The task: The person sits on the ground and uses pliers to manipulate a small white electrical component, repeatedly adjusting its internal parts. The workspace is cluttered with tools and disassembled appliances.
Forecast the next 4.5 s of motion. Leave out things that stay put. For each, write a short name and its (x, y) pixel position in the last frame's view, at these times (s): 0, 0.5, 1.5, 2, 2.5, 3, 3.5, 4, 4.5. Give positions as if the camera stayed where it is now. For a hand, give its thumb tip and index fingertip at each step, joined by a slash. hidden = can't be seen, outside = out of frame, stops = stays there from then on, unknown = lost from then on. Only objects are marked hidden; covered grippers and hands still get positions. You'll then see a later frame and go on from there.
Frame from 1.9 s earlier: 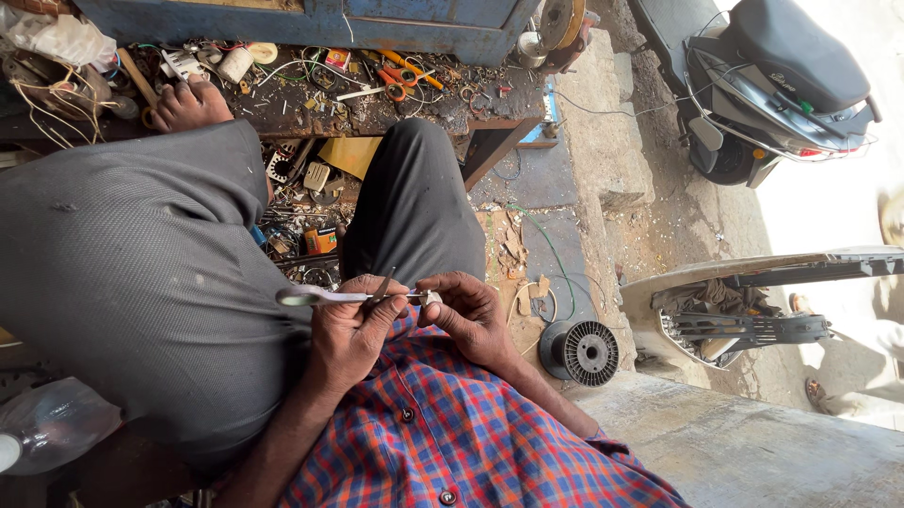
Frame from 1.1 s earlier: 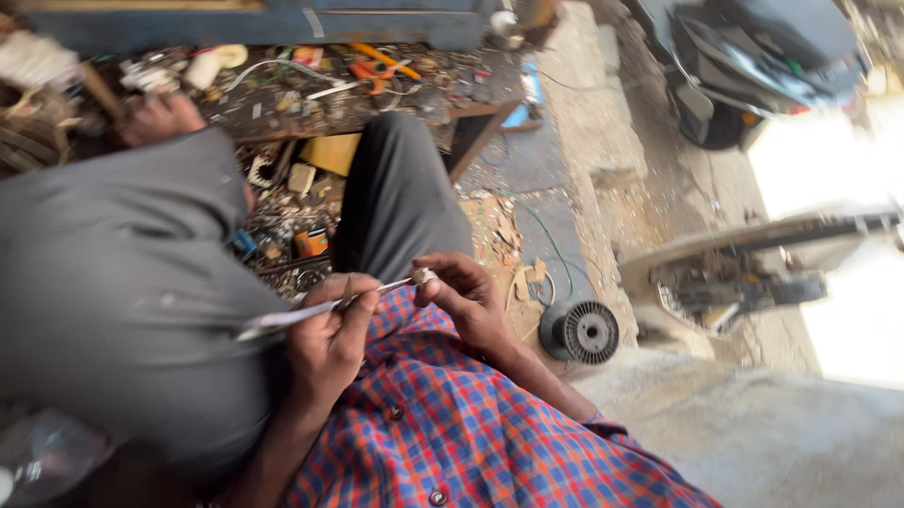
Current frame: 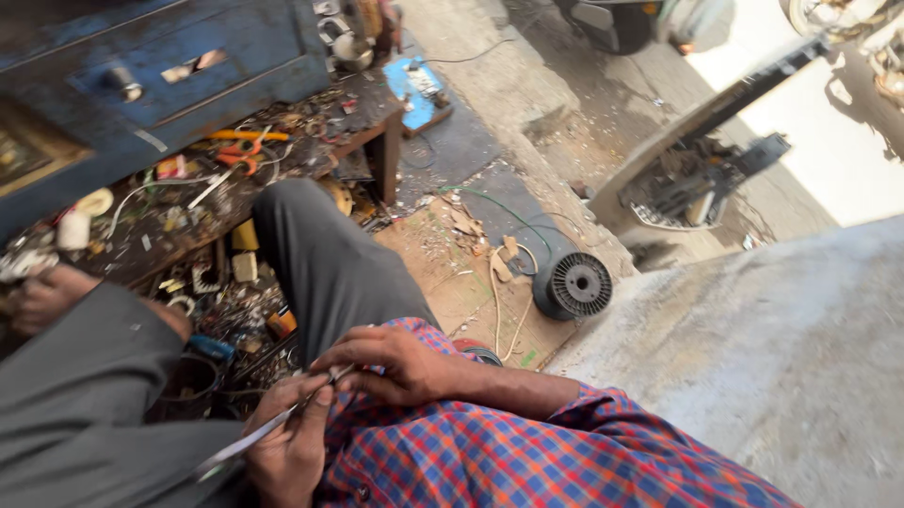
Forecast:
grey-handled scissors: (287, 415) (253, 428) (236, 417) (268, 421) (275, 418) (254, 396) (276, 402) (289, 403) (299, 386)
small white terminal connector block: (340, 373) (356, 333) (322, 354) (323, 354) (323, 349) (325, 351) (336, 356) (342, 346) (350, 353)
left hand: (320, 388)/(316, 378) (289, 402)/(290, 386) (265, 401)/(271, 391) (290, 389)/(288, 382) (295, 394)/(292, 386) (279, 383)/(289, 368) (305, 382)/(302, 375) (309, 386)/(305, 386) (326, 373)/(320, 374)
right hand: (343, 386)/(319, 366) (369, 311)/(340, 330) (329, 372)/(302, 342) (321, 376)/(301, 336) (323, 368)/(304, 336) (327, 368)/(309, 341) (341, 363)/(321, 341) (348, 357)/(329, 332) (353, 366)/(335, 341)

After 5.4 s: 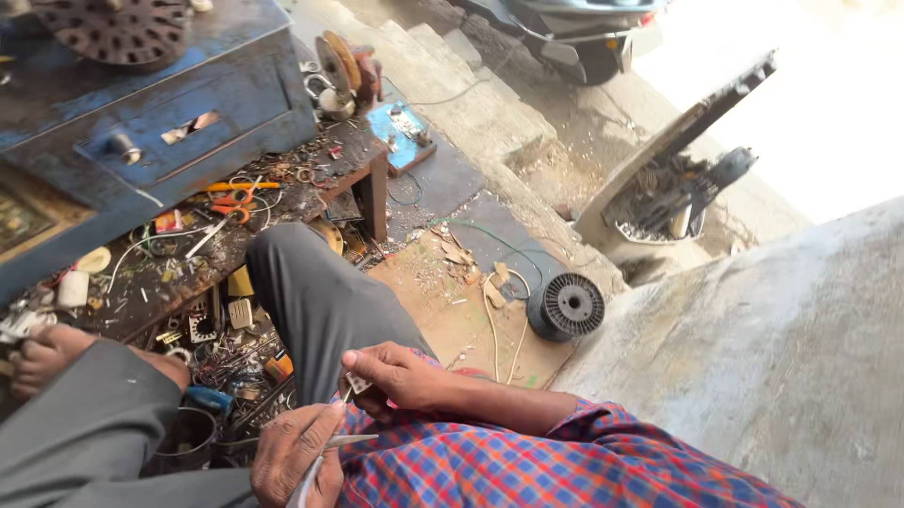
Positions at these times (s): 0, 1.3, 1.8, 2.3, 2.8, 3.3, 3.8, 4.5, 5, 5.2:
grey-handled scissors: (325, 446) (310, 443) (321, 445) (324, 443) (334, 444) (303, 440) (326, 446) (318, 435) stops
small white terminal connector block: (357, 381) (357, 399) (358, 396) (365, 404) (348, 397) (357, 402) (353, 391) stops
right hand: (352, 358)/(353, 399) (347, 376)/(348, 408) (361, 387)/(350, 407) (361, 383)/(356, 417) (359, 380)/(351, 405) (356, 380)/(358, 412) (355, 372)/(345, 405) stops

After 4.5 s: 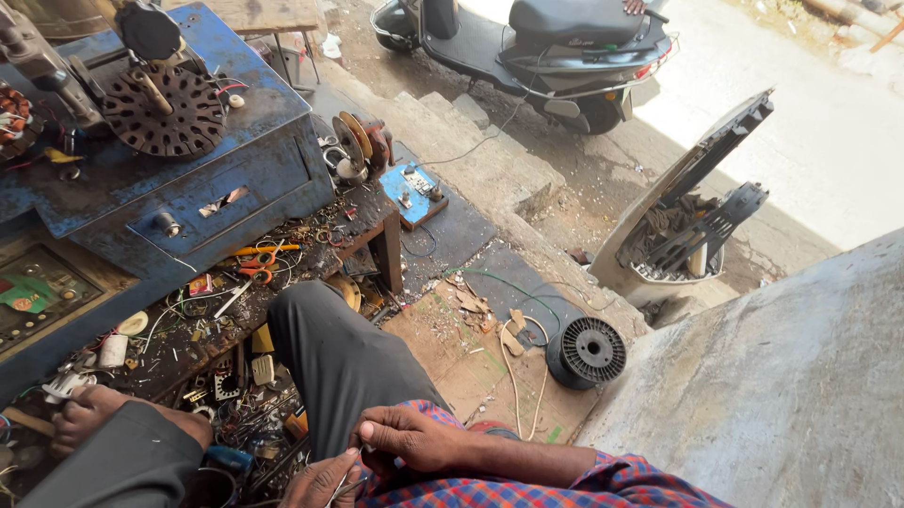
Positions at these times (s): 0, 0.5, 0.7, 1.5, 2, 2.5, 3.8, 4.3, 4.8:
grey-handled scissors: (336, 490) (337, 491) (337, 490) (262, 486) (290, 473) (305, 488) (257, 500) (277, 505) (322, 501)
small white terminal connector block: (364, 446) (367, 446) (367, 446) (398, 333) (370, 381) (363, 413) (389, 360) (381, 365) (356, 428)
left hand: (356, 473)/(354, 452) (359, 472)/(356, 451) (359, 469)/(356, 450) (275, 476)/(282, 441) (295, 464)/(314, 428) (330, 459)/(331, 438) (276, 480)/(290, 457) (288, 483)/(294, 456) (343, 462)/(337, 451)
right hand: (365, 427)/(366, 455) (366, 423)/(366, 453) (367, 422)/(367, 451) (408, 318)/(385, 333) (380, 368)/(354, 382) (374, 402)/(350, 414) (401, 339)/(383, 363) (393, 355)/(376, 350) (364, 420)/(349, 417)

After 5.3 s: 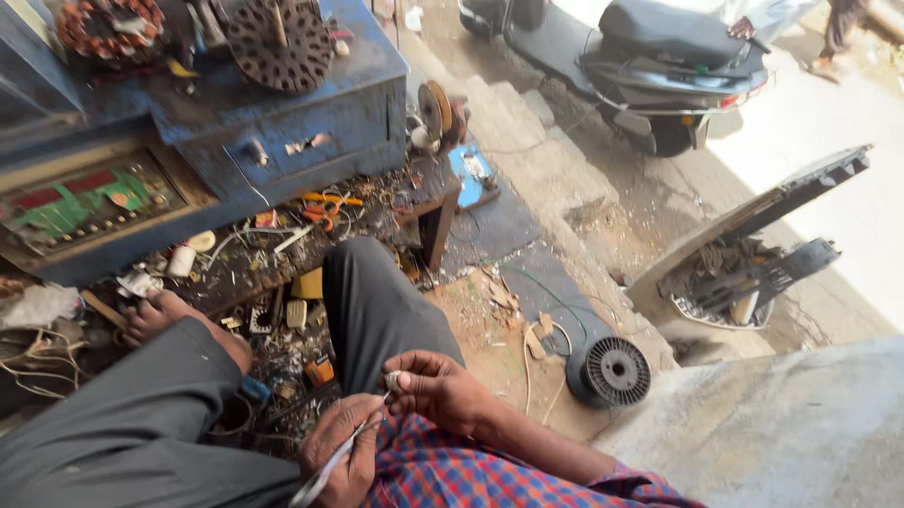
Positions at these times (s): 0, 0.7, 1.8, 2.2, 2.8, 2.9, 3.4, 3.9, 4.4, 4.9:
grey-handled scissors: (349, 440) (352, 445) (342, 435) (344, 446) (333, 450) (344, 449) (312, 438) (327, 444) (326, 440) (314, 426)
small white terminal connector block: (393, 381) (394, 381) (393, 392) (391, 390) (385, 367) (383, 370) (377, 373) (376, 372) (369, 375) (376, 389)
left hand: (376, 408)/(376, 395) (381, 414)/(377, 403) (377, 412)/(379, 403) (381, 415)/(381, 405) (356, 414)/(345, 411) (360, 418)/(351, 414) (350, 415)/(337, 415) (353, 407)/(340, 410) stops
right hand: (403, 374)/(388, 367) (402, 378)/(389, 371) (401, 395)/(387, 386) (402, 394)/(388, 385) (402, 356)/(386, 353) (395, 358)/(381, 357) (391, 371)/(378, 357) (390, 372)/(378, 354) (379, 383)/(370, 360) (388, 383)/(368, 375)

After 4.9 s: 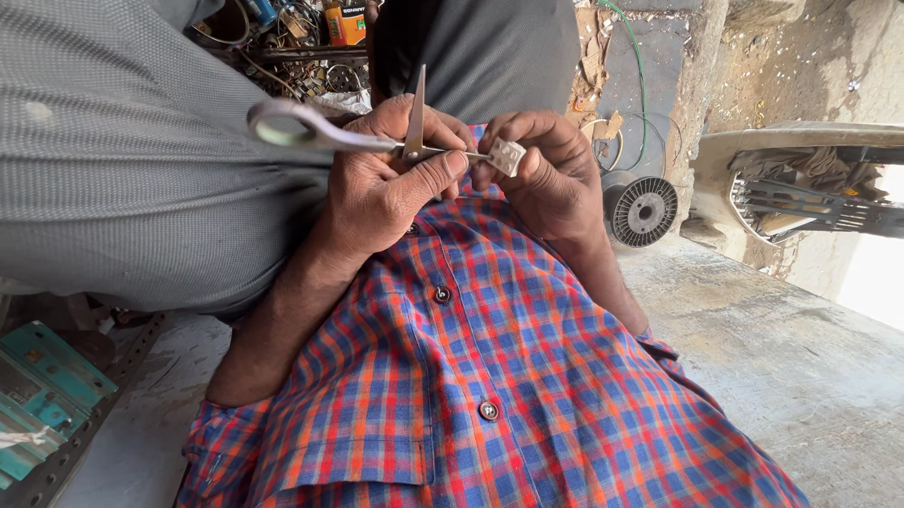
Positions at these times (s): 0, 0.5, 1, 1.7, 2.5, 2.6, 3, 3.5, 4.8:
grey-handled scissors: (410, 150) (419, 158) (399, 130) (416, 135) (437, 152) (442, 153) (450, 163) (463, 160) (458, 207)
small white terminal connector block: (506, 157) (500, 134) (519, 122) (493, 149) (524, 144) (524, 156) (510, 176) (520, 156) (531, 176)
left hand: (463, 152)/(454, 149) (475, 135)/(462, 134) (455, 131)/(446, 128) (465, 142)/(460, 129) (490, 167)/(482, 159) (490, 165)/(484, 156) (495, 185)/(485, 177) (493, 173)/(490, 178) (500, 212)/(498, 200)
right hand: (526, 160)/(507, 131) (510, 149)/(510, 109) (503, 153)/(533, 94) (483, 167)/(491, 126) (531, 167)/(512, 148) (518, 176)/(513, 134) (510, 172)/(496, 194) (525, 171)/(498, 154) (556, 147)/(504, 193)

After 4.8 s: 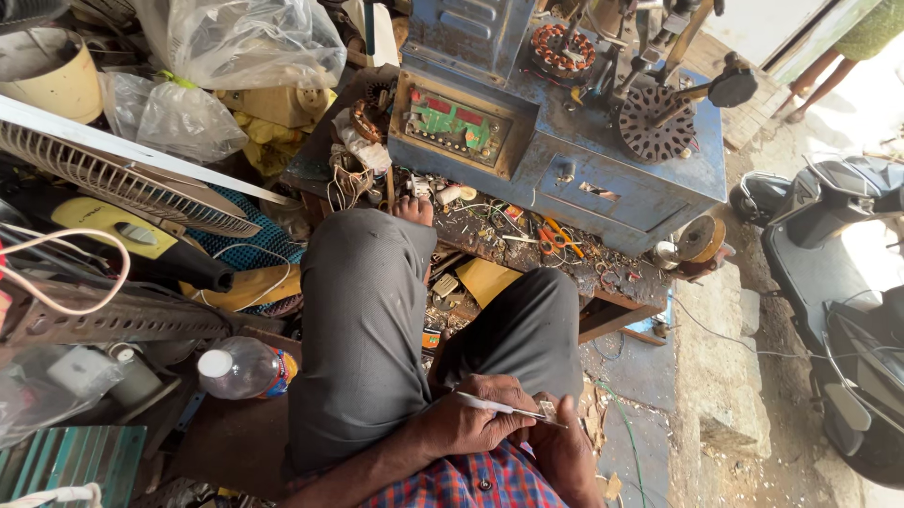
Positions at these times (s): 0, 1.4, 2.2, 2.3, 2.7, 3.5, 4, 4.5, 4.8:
grey-handled scissors: (506, 409) (500, 399) (498, 390) (499, 390) (502, 396) (497, 394) (501, 392) (498, 383) (498, 382)
small white terminal connector block: (548, 413) (532, 413) (532, 409) (533, 410) (533, 412) (530, 418) (527, 407) (533, 400) (533, 400)
left hand: (533, 419)/(531, 413) (529, 411)/(517, 414) (525, 401)/(518, 412) (527, 402)/(520, 416) (531, 403)/(521, 413) (527, 403)/(518, 413) (529, 406)/(517, 412) (522, 394)/(511, 398) (523, 395)/(513, 398)
right hand: (566, 398)/(528, 421) (530, 417)/(513, 412) (527, 416)/(518, 400) (527, 416)/(518, 399) (534, 413)/(511, 414) (549, 412)/(512, 410) (534, 410)/(511, 409) (528, 410)/(521, 388) (527, 412)/(522, 391)

